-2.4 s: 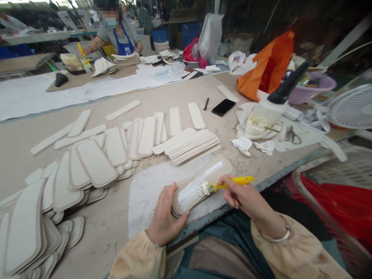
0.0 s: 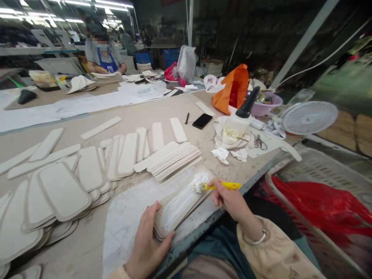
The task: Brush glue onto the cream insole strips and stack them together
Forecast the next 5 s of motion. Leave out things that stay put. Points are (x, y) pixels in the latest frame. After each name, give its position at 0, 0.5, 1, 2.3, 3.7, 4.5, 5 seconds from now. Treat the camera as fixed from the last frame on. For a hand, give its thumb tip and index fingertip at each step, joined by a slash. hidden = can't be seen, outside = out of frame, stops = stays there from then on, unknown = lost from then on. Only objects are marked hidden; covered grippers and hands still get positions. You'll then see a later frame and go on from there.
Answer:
yellow glue brush: (217, 186) (250, 171) (257, 173) (223, 176) (218, 175) (216, 172) (215, 170)
cream insole strip: (156, 157) (156, 157) (160, 156) (192, 201) (188, 199) (184, 201) (183, 202)
left hand: (169, 229)/(157, 205) (168, 230)/(158, 206) (141, 177)/(143, 166) (162, 215)/(163, 212) (154, 244)/(164, 230) stops
right hand: (215, 180)/(209, 186) (254, 167)/(242, 168) (261, 167)/(248, 166) (207, 180)/(218, 176) (202, 177)/(212, 174) (204, 172)/(210, 171) (206, 172)/(211, 166)

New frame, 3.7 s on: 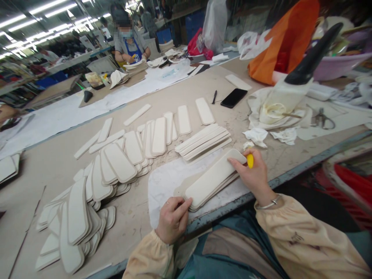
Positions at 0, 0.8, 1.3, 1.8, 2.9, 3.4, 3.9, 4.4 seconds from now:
cream insole strip: (214, 178) (210, 180) (209, 180) (210, 180) (222, 174) (221, 174) (217, 177) (214, 181)
left hand: (184, 210)/(192, 201) (184, 208)/(192, 200) (184, 208)/(191, 200) (187, 207)/(191, 198) (217, 187)/(221, 178) (218, 188)/(221, 179) (207, 180)/(205, 168) (210, 180)/(209, 174)
right hand: (230, 159)/(242, 156) (233, 154)/(240, 153) (235, 154)/(241, 148) (238, 158)/(243, 151) (249, 163)/(249, 155) (240, 162)/(244, 157) stops

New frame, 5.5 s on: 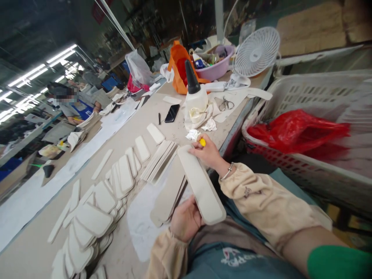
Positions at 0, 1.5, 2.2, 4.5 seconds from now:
cream insole strip: (201, 184) (200, 188) (199, 188) (163, 203)
beige insole backing piece: (201, 185) (199, 189) (199, 189) (162, 206)
left hand: (194, 197)/(204, 195) (205, 204)/(207, 199) (204, 203)/(207, 200) (165, 244)/(167, 232)

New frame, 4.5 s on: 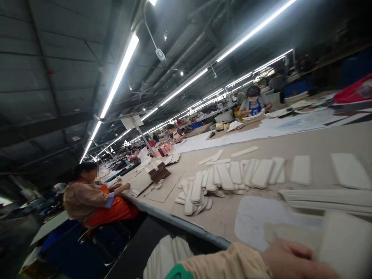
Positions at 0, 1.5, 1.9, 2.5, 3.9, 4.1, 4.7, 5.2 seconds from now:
yellow glue brush: hidden hidden hidden (343, 252) outside (342, 250) outside outside
cream insole strip: (346, 246) (164, 274) (171, 270) hidden hidden hidden hidden hidden
beige insole backing piece: (346, 248) (164, 276) (170, 272) hidden hidden hidden hidden hidden
left hand: (320, 271)/(312, 265) (165, 253)/(162, 252) (170, 250)/(171, 246) (283, 249)/(293, 249) stops

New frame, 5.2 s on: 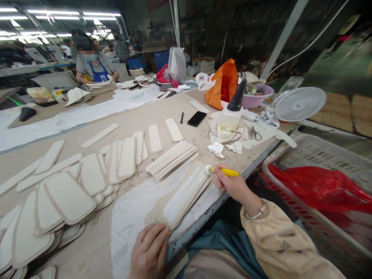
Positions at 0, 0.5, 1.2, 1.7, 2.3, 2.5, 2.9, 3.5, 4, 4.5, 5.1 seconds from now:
yellow glue brush: (222, 171) (206, 188) (197, 208) (193, 200) (188, 211) (205, 192) (237, 171) (240, 172) (237, 172) (228, 172) (214, 180)
cream insole strip: (166, 156) (166, 156) (166, 156) (166, 156) (166, 156) (166, 156) (166, 156) (169, 155) (161, 153) (191, 181) (190, 184)
left hand: (163, 237)/(170, 230) (162, 236)/(169, 228) (162, 236)/(168, 228) (162, 236)/(168, 228) (162, 236)/(168, 228) (163, 235)/(169, 229) (147, 199)/(146, 192) (156, 165)/(151, 166) (143, 158)/(142, 163) (162, 197)/(164, 204) (143, 222)/(146, 223)
right hand: (216, 169)/(215, 175) (199, 192)/(199, 192) (193, 207)/(191, 214) (189, 198)/(186, 207) (185, 206)/(184, 217) (201, 189)/(199, 199) (235, 168)/(227, 173) (235, 169)/(228, 173) (232, 170)/(226, 173) (223, 173)/(223, 172) (196, 181)/(208, 177)

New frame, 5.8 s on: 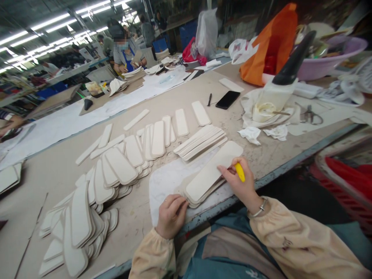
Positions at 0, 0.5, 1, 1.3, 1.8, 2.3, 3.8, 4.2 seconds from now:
yellow glue brush: (238, 170) (236, 171) (250, 156) (246, 155) (246, 154) (243, 154) (303, 149) (303, 153)
cream insole strip: (213, 171) (213, 171) (213, 173) (211, 175) (211, 176) (208, 176) (272, 192) (281, 202)
beige insole backing piece: (211, 178) (211, 178) (211, 178) (211, 178) (211, 178) (211, 178) (265, 191) (276, 201)
right hand: (220, 168)/(232, 166) (219, 169)/(230, 167) (232, 156)/(242, 156) (231, 156)/(239, 155) (235, 155)/(240, 152) (233, 156)/(238, 151) (286, 151)/(287, 153) (282, 150)/(292, 155)

